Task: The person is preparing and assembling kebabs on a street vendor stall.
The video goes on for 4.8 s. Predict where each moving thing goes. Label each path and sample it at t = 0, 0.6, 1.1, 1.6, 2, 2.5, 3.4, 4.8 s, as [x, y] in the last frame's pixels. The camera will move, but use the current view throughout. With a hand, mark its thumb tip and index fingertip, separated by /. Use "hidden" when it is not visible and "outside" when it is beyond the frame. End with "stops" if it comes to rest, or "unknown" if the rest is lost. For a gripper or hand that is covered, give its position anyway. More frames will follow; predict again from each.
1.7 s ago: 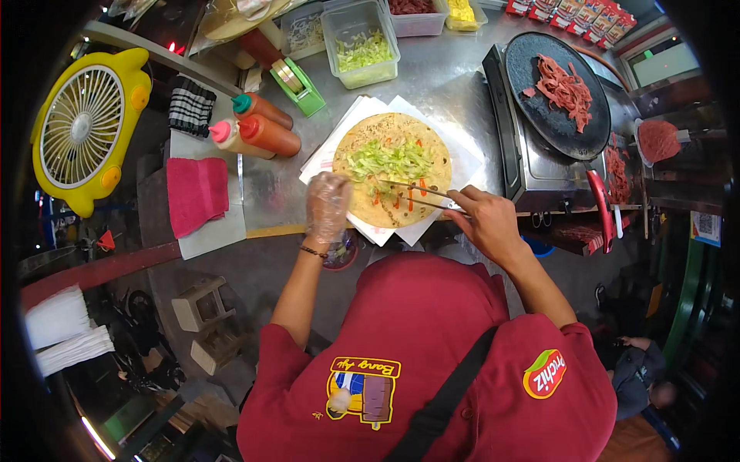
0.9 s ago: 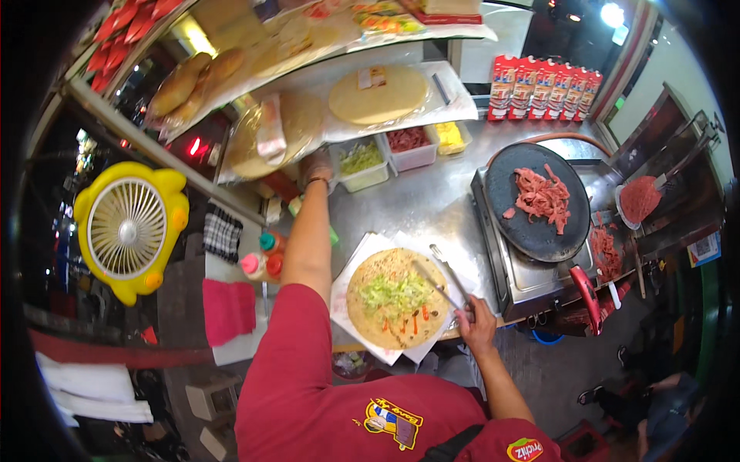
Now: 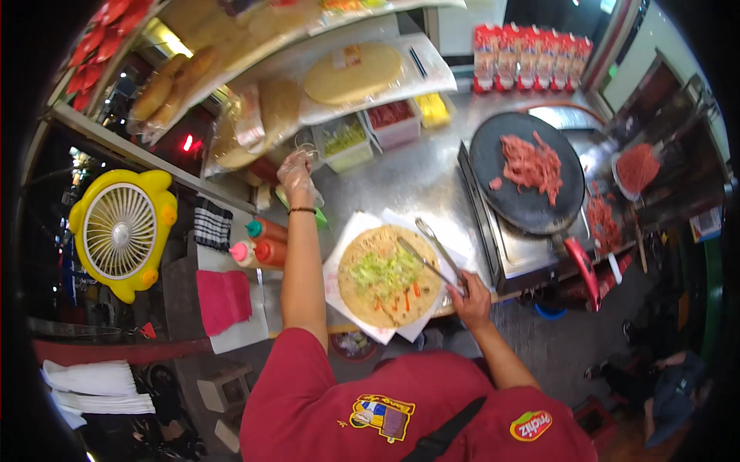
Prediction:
metal tongs: [437, 259] [443, 254] [450, 246] [453, 255] [444, 249] [444, 249] [562, 176] [568, 170]
pink meat strips: [532, 165] [532, 165] [532, 165] [532, 165] [532, 165] [532, 165] [542, 179] [532, 171]
left hand: [304, 148]/[302, 149] [368, 271]/[370, 255] [348, 190]/[346, 188] [319, 135]/[317, 135] [322, 167]/[326, 168] [381, 271]/[381, 258] [361, 257]/[355, 253] [384, 347]/[384, 347]
right hand: [449, 285]/[461, 269] [457, 284]/[468, 269] [463, 274]/[474, 263] [458, 285]/[475, 272] [456, 280]/[470, 267] [458, 281]/[471, 267] [579, 193]/[584, 184] [586, 183]/[594, 178]

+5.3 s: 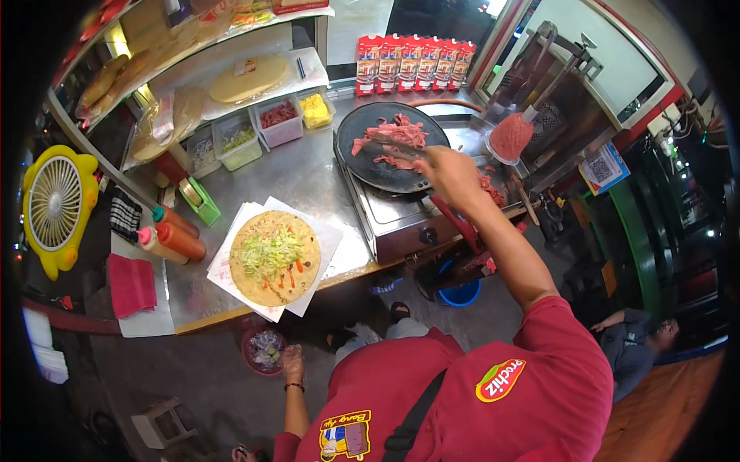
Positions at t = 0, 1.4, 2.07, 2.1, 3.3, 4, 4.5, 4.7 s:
metal tongs: [399, 150] [495, 191] hidden hidden [495, 193] [482, 240] [404, 276] [409, 265]
black pan with red handle: [392, 148] [404, 146] [436, 110] [435, 111] [402, 145] stops
pink meat strips: [394, 141] [401, 144] [434, 107] [433, 108] [401, 142] stops
wooden spatula: [524, 199] [524, 199] [524, 199] [524, 199] [540, 203] [506, 175] [490, 206] [513, 190]
black stove knob: [428, 236] hidden [435, 237] [435, 237] [441, 242] stops
left hand: [298, 346]/[297, 349] [419, 241]/[412, 254] [431, 240]/[419, 253] [432, 241]/[420, 253] [499, 218]/[502, 228] [485, 302]/[482, 303] [428, 326]/[428, 326] [427, 321]/[426, 319]
right hand: [420, 164]/[429, 158] [440, 227]/[439, 236] [501, 195]/[489, 199] [500, 195]/[488, 199] [544, 234]/[540, 218] [515, 195]/[513, 191] [513, 226]/[503, 210] [534, 214]/[529, 202]

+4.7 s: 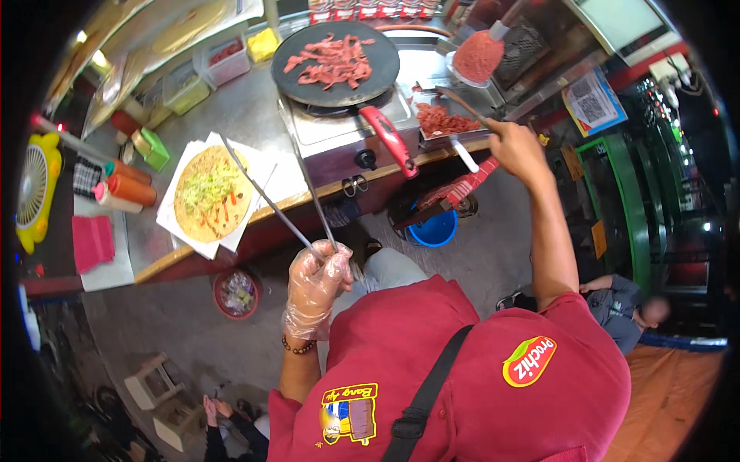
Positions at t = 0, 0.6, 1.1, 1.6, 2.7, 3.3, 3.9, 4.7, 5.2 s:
metal tongs: [295, 185] [325, 129] [517, 110] [537, 108] [497, 109] [498, 96] [254, 106] [200, 197] [212, 187]
pile of dark red cooked meat: [444, 119] [444, 119] [444, 119] hidden [439, 128] [452, 94] [237, 121] [216, 202] [220, 203]
wooden spatula: [468, 109] [466, 105] [501, 87] stops
left hand: [343, 256]/[346, 255] [363, 204]/[363, 208] [501, 184]/[494, 183] [465, 129]/[454, 122] [408, 147]/[413, 127] [440, 103]/[445, 94] [231, 120]/[235, 109] [208, 213]/[203, 199] [208, 209]/[203, 206]
right hand: [496, 138]/[491, 125] [496, 145]/[483, 124] [485, 155]/[474, 152] [540, 144]/[536, 155] [496, 126]/[501, 128] [509, 118]/[511, 132] [311, 107]/[326, 115] [254, 188]/[253, 173] [263, 181]/[269, 167]

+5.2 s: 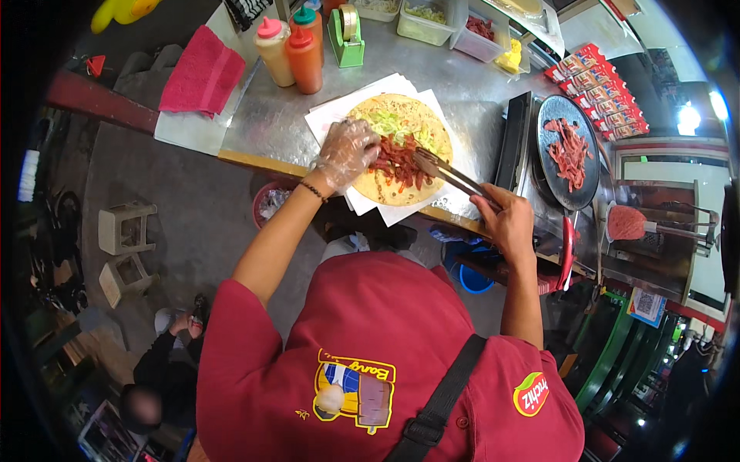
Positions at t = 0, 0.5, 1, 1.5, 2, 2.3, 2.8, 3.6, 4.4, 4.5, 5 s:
metal tongs: [453, 177] [463, 177] [460, 145] [438, 137] [495, 160] [557, 196] [593, 210] [591, 266] [594, 290] stops
small handful of meat scraps: hidden hidden hidden hidden hidden hidden hidden [576, 260] [556, 245] [558, 243] [573, 233]
left hand: [377, 154]/[373, 145] [367, 138]/[365, 131] [368, 154]/[361, 147] [334, 173]/[329, 173] [373, 183]/[368, 179] [430, 214]/[422, 211] [432, 244]/[429, 247] [372, 267]/[368, 270] [554, 243]/[551, 235] stops
right hand: [476, 200]/[485, 190] [483, 203]/[494, 194] [483, 167]/[490, 160] [467, 153]/[474, 142] [522, 189]/[521, 176] [569, 232]/[573, 210] [598, 240]/[590, 234] [591, 281]/[595, 275] [592, 312]/[598, 307] stops

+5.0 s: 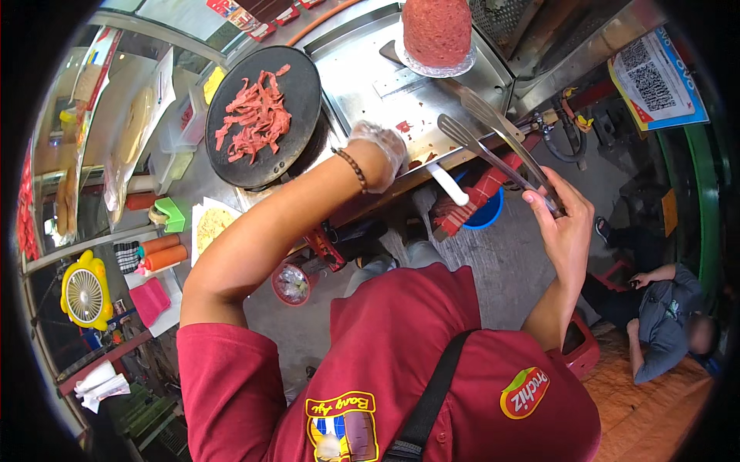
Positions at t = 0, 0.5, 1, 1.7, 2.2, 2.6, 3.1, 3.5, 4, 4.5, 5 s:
metal tongs: [503, 150] [473, 143] [229, 249] [203, 200] [230, 108] [216, 162] [263, 116] [229, 149] [208, 160] [232, 131] [261, 148]
pink meat strips: [256, 114] [256, 114] [256, 114] [256, 114] [261, 116] [249, 129] [267, 116] [240, 124] [249, 124] [266, 118] [260, 107]
small handful of meat scraps: [375, 140] [343, 120] [215, 257] hidden hidden hidden hidden hidden hidden hidden hidden
left hand: [384, 167]/[384, 157] [337, 139]/[333, 130] [216, 258]/[213, 253] [220, 270]/[211, 260] [227, 291]/[218, 283] [261, 304]/[255, 298] [325, 311]/[323, 310] [334, 316]/[335, 316] [299, 299]/[303, 300] [330, 311]/[333, 312] [340, 309]/[338, 305]
right hand: [527, 193]/[546, 168] [512, 186]/[526, 160] [321, 235]/[318, 203] [264, 193]/[287, 178] [287, 99]/[311, 82] [269, 137]/[282, 114] [317, 92]/[338, 68] [308, 130]/[311, 100] [275, 143]/[294, 127] [289, 102]/[314, 84] [323, 124]/[334, 100]

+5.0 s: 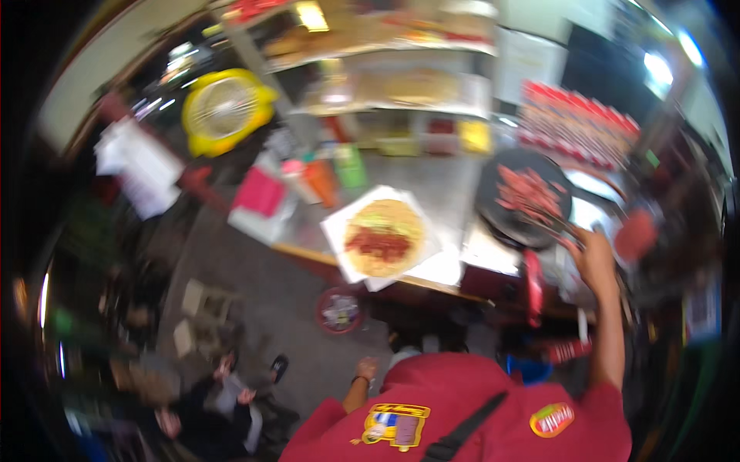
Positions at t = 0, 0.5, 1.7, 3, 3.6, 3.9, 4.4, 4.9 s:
metal tongs: [553, 225] [541, 202] [580, 274] hidden hidden hidden hidden hidden
orange sauce bottle with red cap: [320, 181] [320, 181] [320, 181] [318, 190] [367, 183] [420, 224] [438, 235] [400, 234]
left hand: [377, 366]/[376, 362] [405, 331]/[401, 333] [508, 307]/[498, 312] [317, 255]/[320, 261] [337, 233]/[337, 230] [362, 246]/[367, 234] [339, 230]/[339, 224] [355, 227]/[358, 237]
right hand: [566, 241]/[573, 233] [563, 218]/[569, 217] [517, 292]/[511, 291] [309, 181]/[321, 159] [342, 189]/[359, 177] [395, 219]/[407, 209] [418, 230]/[431, 222] [380, 229]/[394, 219]

